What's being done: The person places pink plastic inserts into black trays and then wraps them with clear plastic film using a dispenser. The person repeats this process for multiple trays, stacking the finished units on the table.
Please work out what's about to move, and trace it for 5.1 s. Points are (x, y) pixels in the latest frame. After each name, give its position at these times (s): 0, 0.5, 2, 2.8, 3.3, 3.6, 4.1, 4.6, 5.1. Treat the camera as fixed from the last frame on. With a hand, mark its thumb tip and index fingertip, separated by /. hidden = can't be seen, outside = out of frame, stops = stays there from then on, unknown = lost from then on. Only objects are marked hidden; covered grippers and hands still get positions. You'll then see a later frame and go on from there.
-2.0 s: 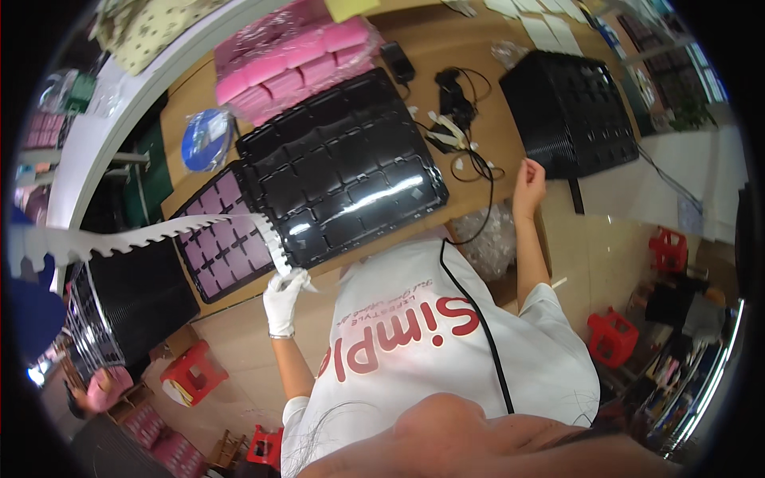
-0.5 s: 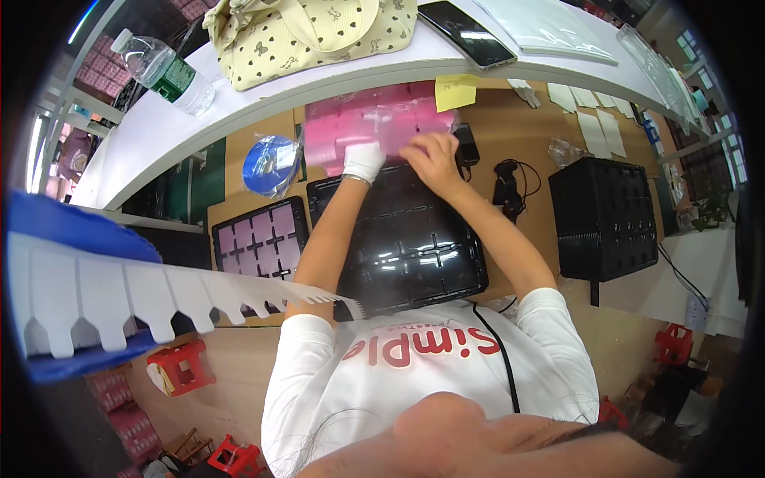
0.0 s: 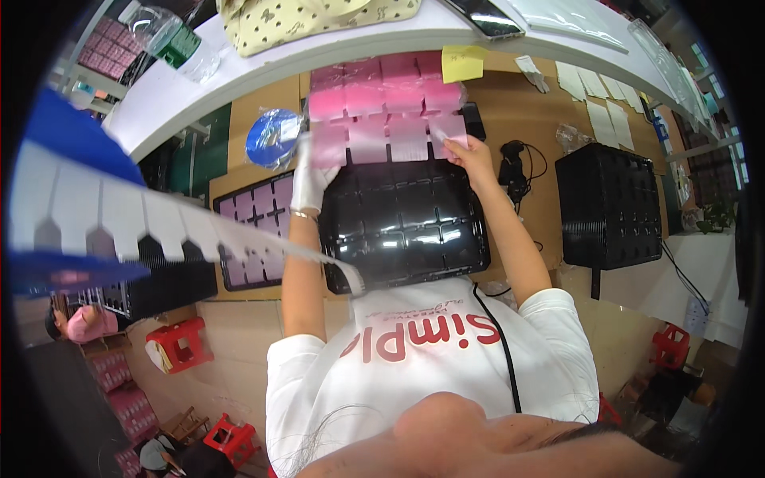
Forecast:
pink foam insert sheet: (386, 134) (397, 191) (397, 205) (398, 207) (400, 206) (399, 205) (335, 196) (269, 224) (261, 233)
black plastic tray: (403, 223) (403, 223) (403, 223) (403, 223) (400, 213) (399, 211) (332, 205) (267, 228) (256, 237)
left hand: (308, 141)/(328, 144) (347, 241)/(342, 253) (347, 180)/(336, 160) (344, 284)/(349, 268) (339, 276)/(336, 269) (310, 258)/(321, 260) (280, 253)/(274, 253) (229, 261)/(225, 266) (327, 264)/(306, 249)
right hand: (446, 140)/(446, 140) (464, 239)/(468, 234) (446, 164)/(445, 143) (476, 267)/(474, 253) (480, 262)/(479, 247) (493, 234)/(484, 222) (508, 228)/(505, 210) (519, 243)/(516, 230) (501, 246)/(504, 230)

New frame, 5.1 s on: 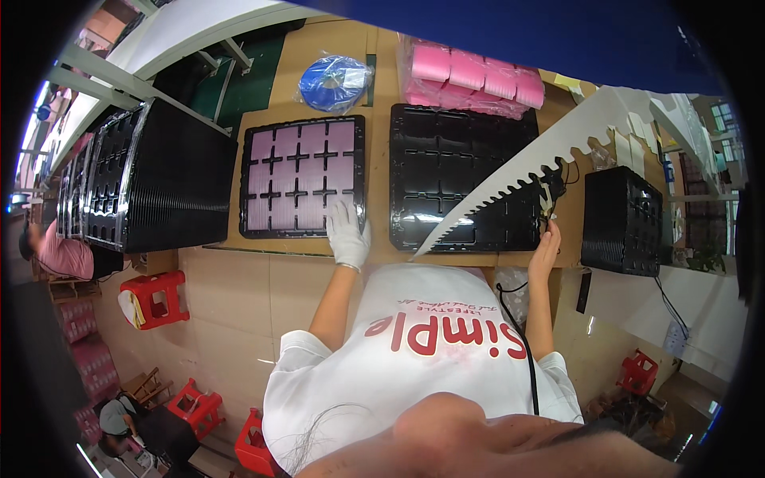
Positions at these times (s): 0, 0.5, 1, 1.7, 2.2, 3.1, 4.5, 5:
long white sticker strip: (508, 174) (525, 166) (451, 164) (412, 155) (429, 147) (407, 163) (447, 154) (430, 141)
small white sticker: hidden hidden hidden hidden hidden hidden (437, 223) (505, 137)
left hand: (369, 222)/(349, 202) (445, 232)/(436, 209) (429, 212)/(425, 213) (390, 200)/(390, 199) (399, 202)/(397, 200) (381, 209)/(380, 212) (424, 205)/(423, 204) (428, 202)/(425, 207)
right hand: (548, 233)/(549, 220) (510, 206)/(505, 198) (435, 238)/(436, 235) (419, 155)/(421, 152) (410, 120)/(413, 117) (424, 239)/(426, 234) (438, 226)/(441, 221) (504, 136)/(509, 135)

